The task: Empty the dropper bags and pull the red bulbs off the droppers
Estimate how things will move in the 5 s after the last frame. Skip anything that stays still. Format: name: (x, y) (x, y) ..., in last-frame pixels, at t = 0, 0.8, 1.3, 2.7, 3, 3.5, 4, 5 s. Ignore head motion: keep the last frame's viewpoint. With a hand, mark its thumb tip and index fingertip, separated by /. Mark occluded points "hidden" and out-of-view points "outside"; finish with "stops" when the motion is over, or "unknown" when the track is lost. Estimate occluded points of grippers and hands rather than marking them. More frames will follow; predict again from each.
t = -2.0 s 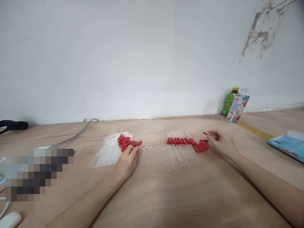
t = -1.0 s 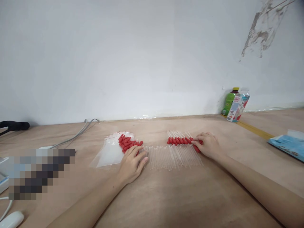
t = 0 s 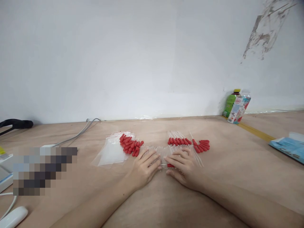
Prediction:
red rubber bulb: (171, 165) (183, 156) (190, 150) hidden hidden hidden hidden hidden
clear dropper tube: (162, 165) (163, 170) (154, 159) (143, 156) hidden hidden hidden hidden
red rubber bulb: (195, 142) (195, 142) (195, 142) (195, 142) (193, 141) (193, 142) (177, 163) hidden
clear dropper tube: (191, 136) (191, 136) (191, 136) (191, 136) (190, 134) (189, 135) (165, 161) (152, 159)
left hand: (159, 165)/(163, 161) (160, 172)/(163, 171) (149, 163)/(153, 160) (141, 153)/(145, 149) (142, 153)/(145, 150) (143, 154)/(146, 151) (153, 164)/(157, 152) (148, 163)/(153, 161)
right hand: (169, 168)/(165, 161) (172, 170)/(168, 169) (191, 152)/(185, 148) (195, 135)/(198, 137) (193, 138)/(197, 141) (191, 139)/(196, 140) (175, 160)/(173, 158) (186, 159)/(181, 158)

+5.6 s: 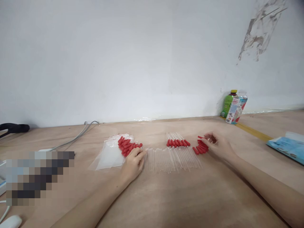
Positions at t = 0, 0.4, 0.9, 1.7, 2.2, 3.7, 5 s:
red rubber bulb: (188, 143) (188, 143) (187, 143) (168, 167) hidden (200, 140) hidden
clear dropper tube: (181, 136) (181, 136) (181, 136) (161, 167) (162, 172) (146, 163) hidden
left hand: (144, 155)/(149, 152) (144, 156)/(147, 151) (142, 154)/(146, 151) (156, 169)/(160, 163) (159, 173)/(163, 171) (152, 170)/(154, 156) (146, 160)/(151, 151)
right hand: (203, 139)/(204, 137) (201, 140)/(202, 142) (187, 140)/(189, 144) (171, 167)/(166, 166) (168, 172)/(165, 170) (202, 140)/(202, 141) (185, 135)/(186, 141)

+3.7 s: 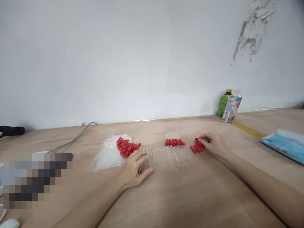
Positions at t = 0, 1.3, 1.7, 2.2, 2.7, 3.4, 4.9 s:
red rubber bulb: (182, 142) (182, 139) (171, 165) (167, 173) (186, 152) (204, 132) hidden
clear dropper tube: (177, 136) (178, 131) (162, 163) (162, 173) (163, 175) (149, 154) hidden
left hand: (150, 169)/(152, 155) (145, 159)/(149, 151) (154, 167)/(159, 157) (159, 174)/(162, 171) (157, 178)/(163, 176) (139, 153)/(144, 148) (147, 161)/(152, 154)
right hand: (199, 139)/(199, 140) (182, 134)/(184, 140) (172, 162)/(168, 159) (168, 175)/(165, 172) (175, 178)/(168, 175) (205, 134)/(204, 131) (180, 135)/(182, 137)

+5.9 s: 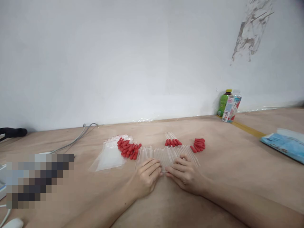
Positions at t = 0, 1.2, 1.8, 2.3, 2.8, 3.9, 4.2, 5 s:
clear dropper tube: (163, 172) (163, 169) (148, 152) hidden hidden hidden hidden hidden
red rubber bulb: (176, 142) (176, 142) (176, 142) (176, 142) (177, 142) (169, 166) (175, 159) (191, 140)
clear dropper tube: hidden hidden hidden hidden (172, 136) (163, 167) (163, 171) (154, 156)
left hand: (160, 173)/(164, 171) (153, 169)/(158, 169) (144, 154)/(149, 148) (152, 166)/(153, 155) (149, 161)/(151, 155) (159, 168)/(161, 165) (160, 173)/(164, 171) (146, 159)/(150, 155)
right hand: (168, 172)/(166, 171) (184, 169)/(176, 165) (202, 137)/(202, 135) (200, 138)/(200, 139) (179, 137)/(182, 142) (170, 168)/(166, 165) (170, 173)/(167, 171) (191, 142)/(188, 142)

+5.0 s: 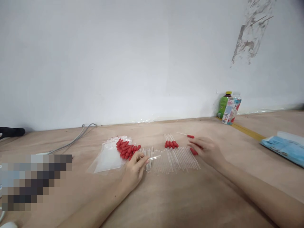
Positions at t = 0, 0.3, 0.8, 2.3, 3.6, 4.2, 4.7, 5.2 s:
red rubber bulb: (191, 136) (191, 136) (190, 138) (172, 178) (203, 136) (201, 134) hidden hidden
clear dropper tube: (182, 134) (182, 134) (182, 134) (166, 175) (160, 157) hidden hidden hidden
left hand: (146, 161)/(150, 157) (149, 158)/(156, 151) (160, 167)/(163, 163) (163, 177)/(165, 174) (154, 177)/(162, 156) (164, 169)/(164, 156) (157, 160)/(157, 150) (157, 160)/(157, 150)
right hand: (192, 145)/(189, 144) (194, 144)/(191, 146) (191, 135)/(191, 137) (174, 177)/(168, 174) (203, 136)/(202, 136) (200, 132)/(198, 136) (172, 140)/(177, 144) (174, 138)/(176, 143)

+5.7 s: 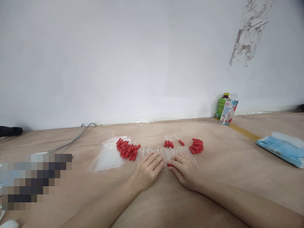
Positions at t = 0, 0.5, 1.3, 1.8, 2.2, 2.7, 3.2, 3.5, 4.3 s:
red rubber bulb: (170, 165) (181, 149) (194, 130) (196, 136) (198, 139) hidden hidden hidden hidden
clear dropper tube: (165, 165) (165, 170) (157, 149) (158, 153) hidden hidden hidden hidden hidden
red rubber bulb: (181, 142) (181, 142) (181, 142) (181, 142) (181, 142) (183, 137) (172, 150) (166, 168) hidden
clear dropper tube: (176, 137) (176, 137) (176, 137) (176, 137) (176, 137) (177, 136) (165, 151) (162, 171) (164, 172)
left hand: (160, 166)/(166, 162) (162, 172)/(165, 171) (152, 155)/(157, 149) (162, 161)/(164, 161) (161, 166)/(161, 158) (154, 164)/(157, 160) (155, 165)/(158, 153) (161, 172)/(164, 169) (159, 175)/(163, 175)
right hand: (171, 167)/(167, 167) (171, 172)/(167, 169) (192, 133)/(189, 131) (195, 135)/(196, 136) (195, 133)/(195, 136) (180, 140)/(184, 141) (174, 156)/(172, 153) (169, 171)/(167, 171) (177, 178)/(169, 174)

